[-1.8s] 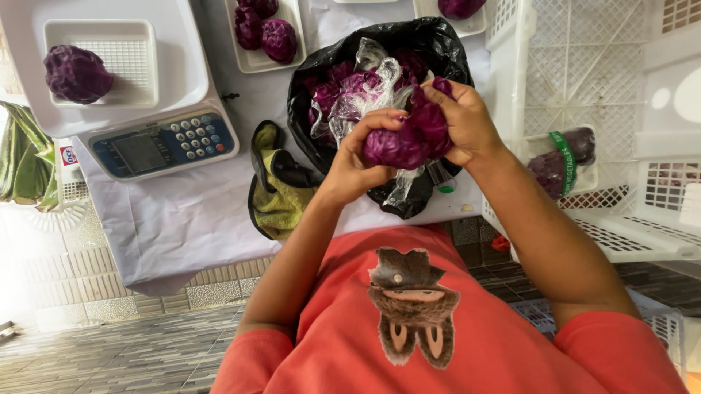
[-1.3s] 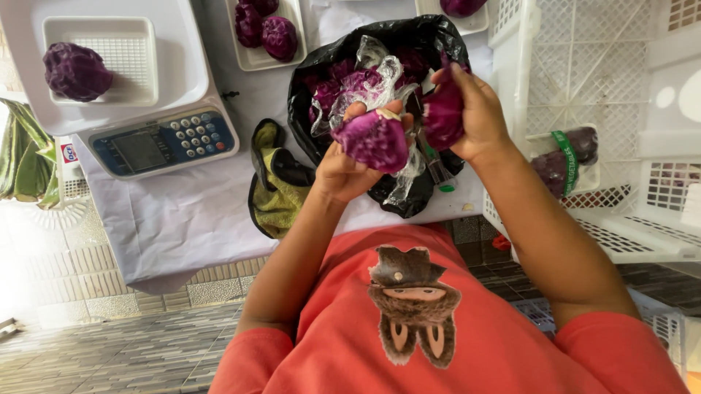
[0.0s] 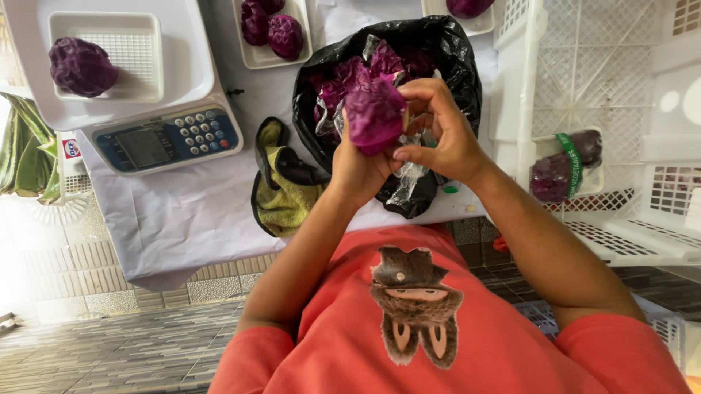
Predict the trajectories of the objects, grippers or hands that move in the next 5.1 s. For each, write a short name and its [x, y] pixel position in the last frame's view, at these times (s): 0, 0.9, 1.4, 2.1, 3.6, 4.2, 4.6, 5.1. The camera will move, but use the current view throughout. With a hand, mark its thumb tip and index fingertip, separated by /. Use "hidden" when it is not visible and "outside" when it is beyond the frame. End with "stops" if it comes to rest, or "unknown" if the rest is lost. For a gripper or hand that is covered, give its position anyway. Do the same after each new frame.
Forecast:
red cabbage head: [375, 114] [412, 106] [396, 117] [405, 123] [402, 114] [407, 111] [428, 103] [427, 97]
left hand: [347, 105]/[400, 118] [401, 131]/[373, 96] [380, 123]/[371, 91] [380, 118]/[376, 118] [412, 115]/[385, 102] [386, 110]/[383, 97] [375, 102]/[376, 90] [373, 92]/[367, 82]
right hand: [393, 154]/[402, 91] [447, 95]/[418, 79] [378, 166]/[391, 80] [385, 155]/[390, 87] [409, 139]/[403, 86] [426, 123]/[403, 83] [467, 85]/[423, 88] [433, 97]/[421, 80]

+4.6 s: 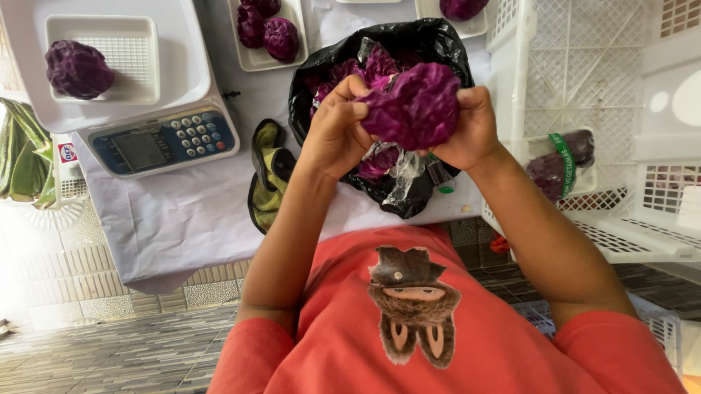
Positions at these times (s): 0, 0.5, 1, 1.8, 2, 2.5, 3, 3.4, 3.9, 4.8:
red cabbage head: [422, 105] [420, 100] [416, 110] [443, 105] [437, 103] [425, 110] [430, 109] [440, 108] [427, 128] [470, 57]
torn red cabbage leaf: [375, 109] [378, 106] [378, 101] [389, 122] [383, 117] hidden hidden hidden hidden hidden
small red cabbage leaf: hidden hidden hidden hidden hidden hidden hidden [391, 125] [382, 138] [391, 77]
left hand: [370, 105]/[371, 93] [367, 95]/[362, 86] [406, 109]/[389, 98] [369, 96]/[383, 83] [412, 119]/[398, 100] [407, 139]/[393, 104] [398, 127]/[399, 106] [396, 116]/[403, 102] [403, 139]/[412, 118] [393, 95]/[394, 67]
right hand: [459, 87]/[416, 91] [426, 100]/[414, 83] [422, 113]/[417, 91] [467, 94]/[433, 77] [456, 91]/[431, 77] [418, 126]/[416, 85] [424, 125]/[425, 93] [459, 111]/[419, 90] [438, 153]/[404, 108] [494, 62]/[459, 40]

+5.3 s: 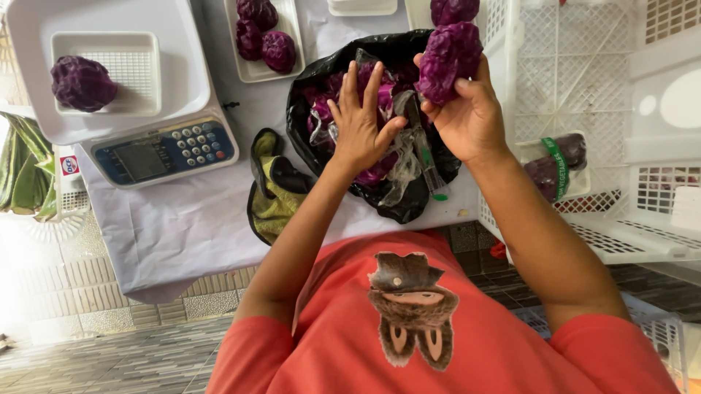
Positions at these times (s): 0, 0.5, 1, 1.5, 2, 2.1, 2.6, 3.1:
red cabbage head: [448, 62] [396, 90] [375, 100] [362, 110] [341, 95] [341, 95] [359, 103] [360, 113]
green-handled knife: [428, 167] [428, 167] [429, 178] [438, 155] [403, 120] [404, 115] [389, 128] [385, 133]
left hand: [406, 118]/[381, 67] [388, 101]/[375, 62] [337, 89]/[384, 86] [322, 82]/[385, 91] [326, 89]/[328, 58] [328, 89]/[331, 57] [335, 80]/[356, 61] [345, 89]/[366, 68]
right hand: [452, 83]/[456, 48] [395, 125]/[419, 69] [412, 150]/[421, 149] [417, 137]/[425, 120] [405, 135]/[392, 96] [415, 134]/[406, 95] [399, 139]/[391, 84] [392, 140]/[380, 86]

